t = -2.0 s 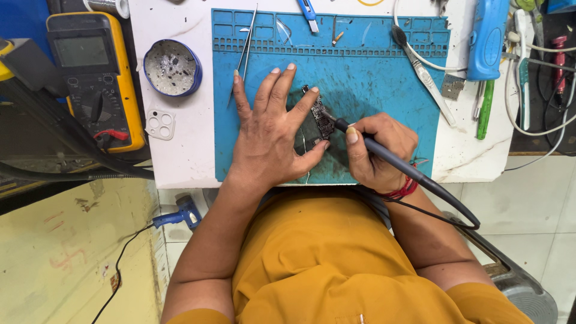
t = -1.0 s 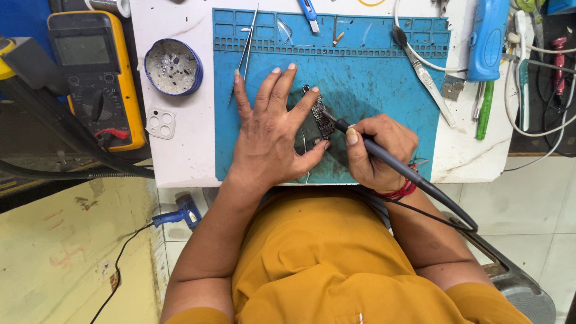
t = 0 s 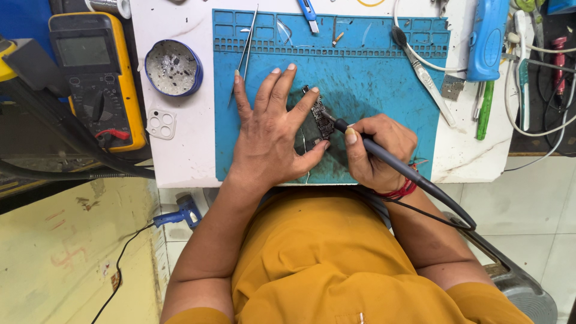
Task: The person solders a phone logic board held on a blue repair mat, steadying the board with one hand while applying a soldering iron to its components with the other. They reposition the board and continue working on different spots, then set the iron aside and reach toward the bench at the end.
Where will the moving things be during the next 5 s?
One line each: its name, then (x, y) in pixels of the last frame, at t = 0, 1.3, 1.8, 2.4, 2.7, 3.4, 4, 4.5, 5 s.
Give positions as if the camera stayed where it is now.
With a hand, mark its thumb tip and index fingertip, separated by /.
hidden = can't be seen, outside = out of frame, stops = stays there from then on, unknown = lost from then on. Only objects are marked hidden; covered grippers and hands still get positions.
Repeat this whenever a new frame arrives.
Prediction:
grey soldering iron: (377, 151) (378, 153) (378, 153) (376, 152) (376, 152) (375, 153) (381, 131) (378, 150) (376, 150)
right hand: (351, 126)/(357, 132) (351, 126)/(356, 132) (350, 126)/(357, 132) (350, 128)/(356, 133) (349, 128)/(355, 132) (348, 128)/(354, 132) (359, 127)/(378, 117) (347, 129)/(355, 128) (346, 129)/(353, 130)

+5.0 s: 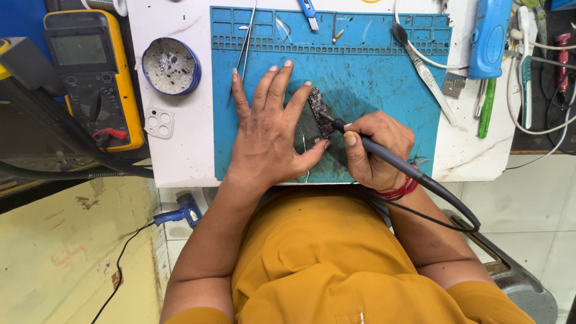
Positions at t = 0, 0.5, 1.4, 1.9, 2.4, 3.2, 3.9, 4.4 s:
grey soldering iron: (376, 149) (382, 149) (379, 148) (383, 148) (380, 148) (390, 147) (381, 148) (380, 148)
left hand: (322, 145)/(306, 85) (323, 144)/(308, 85) (324, 144)/(309, 84) (324, 143)/(309, 85) (324, 143)/(309, 84) (311, 121)/(303, 104) (311, 121)/(303, 112) (311, 121)/(303, 113)
right hand: (346, 128)/(353, 129) (351, 128)/(357, 129) (349, 125)/(355, 126) (353, 122)/(358, 126) (353, 123)/(358, 127) (363, 123)/(368, 128) (352, 124)/(356, 127) (351, 125)/(356, 128)

